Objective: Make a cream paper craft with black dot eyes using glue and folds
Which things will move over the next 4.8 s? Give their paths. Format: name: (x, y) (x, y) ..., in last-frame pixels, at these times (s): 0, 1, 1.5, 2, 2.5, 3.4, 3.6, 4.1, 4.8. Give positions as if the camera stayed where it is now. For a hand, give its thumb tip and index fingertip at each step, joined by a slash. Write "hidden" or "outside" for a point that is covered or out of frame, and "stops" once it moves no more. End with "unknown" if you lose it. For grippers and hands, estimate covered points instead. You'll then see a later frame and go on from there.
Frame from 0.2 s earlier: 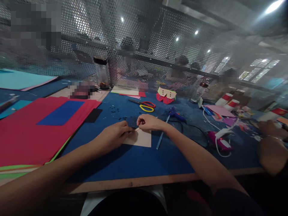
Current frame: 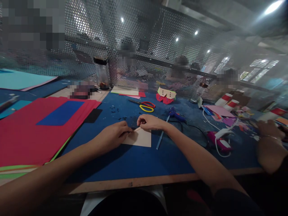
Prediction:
left hand: (128, 132)/(133, 134) (124, 135)/(127, 138) (123, 134)/(132, 133) (126, 134)/(134, 132) (124, 134)/(134, 133) (120, 137)/(123, 141) (118, 137)/(122, 142) stops
right hand: (142, 127)/(139, 126) (148, 126)/(140, 125) (138, 128)/(139, 125) (138, 129)/(139, 125) (145, 127)/(139, 125) stops

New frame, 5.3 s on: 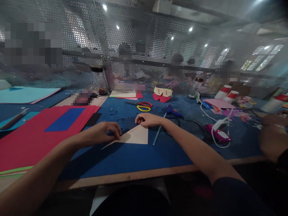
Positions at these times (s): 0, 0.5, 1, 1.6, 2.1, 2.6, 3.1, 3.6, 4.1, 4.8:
cream paper triangle with folded edge: (135, 134) (136, 135) (135, 135) (136, 135) (136, 136) (136, 137) (137, 136) (136, 137) (137, 136) (132, 129)
left hand: (117, 138)/(118, 141) (118, 138)/(118, 141) (117, 138)/(118, 142) (116, 138)/(118, 142) (124, 131)/(126, 131) (125, 132)/(125, 134) (126, 132)/(125, 133) (126, 132)/(125, 132) (125, 131)/(125, 132) (122, 124)/(123, 124)
right hand: (144, 126)/(137, 125) (144, 125)/(137, 124) (145, 125)/(137, 124) (146, 125)/(137, 125) (143, 125)/(138, 125) (143, 125)/(141, 126) (143, 126)/(142, 127) (143, 127)/(142, 128) (144, 126)/(143, 127) (144, 121)/(138, 120)

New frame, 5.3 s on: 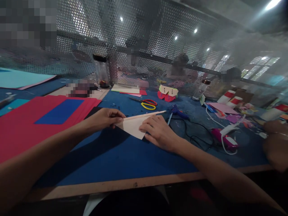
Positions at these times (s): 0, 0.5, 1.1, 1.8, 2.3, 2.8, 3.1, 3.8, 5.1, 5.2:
cream paper triangle with folded edge: (135, 125) (133, 131) stops
left hand: (126, 120)/(126, 120) (125, 127)/(126, 128) (122, 128)/(127, 130) (126, 151)/(134, 139) stops
right hand: (145, 133)/(141, 130) (139, 135)/(140, 136) (138, 138)/(139, 131) (137, 135)/(140, 134) (141, 140)/(141, 137) (142, 139)/(141, 137) (143, 138)/(140, 137) (142, 138)/(140, 137) (138, 144)/(135, 141) (138, 144)/(136, 141)

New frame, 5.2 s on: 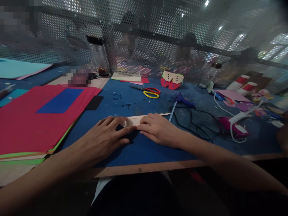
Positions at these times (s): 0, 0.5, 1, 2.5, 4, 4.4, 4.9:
left hand: (129, 138)/(137, 128) (129, 139)/(136, 130) (129, 140)/(135, 130) (139, 124)/(135, 124) (129, 127)/(134, 118) (137, 124)/(135, 119) (130, 126)/(137, 117)
right hand: (141, 132)/(139, 130) (142, 133)/(140, 130) (144, 131)/(144, 130) (144, 124)/(149, 125) (147, 123)/(149, 124) (143, 125)/(148, 123) (151, 121)/(148, 121)

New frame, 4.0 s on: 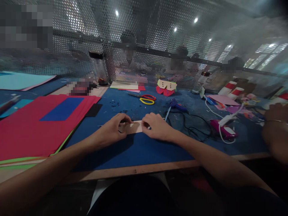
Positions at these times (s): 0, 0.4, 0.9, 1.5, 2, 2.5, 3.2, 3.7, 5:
cream paper triangle with folded edge: (135, 127) (135, 126) (136, 126) (137, 126) (133, 121) (117, 104) (117, 101) (114, 96) (118, 95)
scissors with red and yellow handles: (143, 98) (143, 98) (143, 98) (143, 98) (143, 98) (145, 100) (148, 99) (162, 99) (144, 120)
left hand: (125, 132)/(131, 124) (133, 129)/(131, 124) (126, 131)/(133, 122) (127, 123)/(130, 118) (124, 117)/(125, 119) (108, 105)/(108, 107) (108, 102)/(109, 105) (105, 98)/(106, 101) (109, 98)/(109, 101)
right hand: (143, 128)/(145, 128) (139, 130)/(143, 128) (147, 126)/(144, 126) (148, 119)/(147, 120) (147, 107)/(146, 107) (147, 97)/(148, 95) (147, 98)/(149, 97) (153, 102)/(155, 105) (143, 128)/(143, 123)

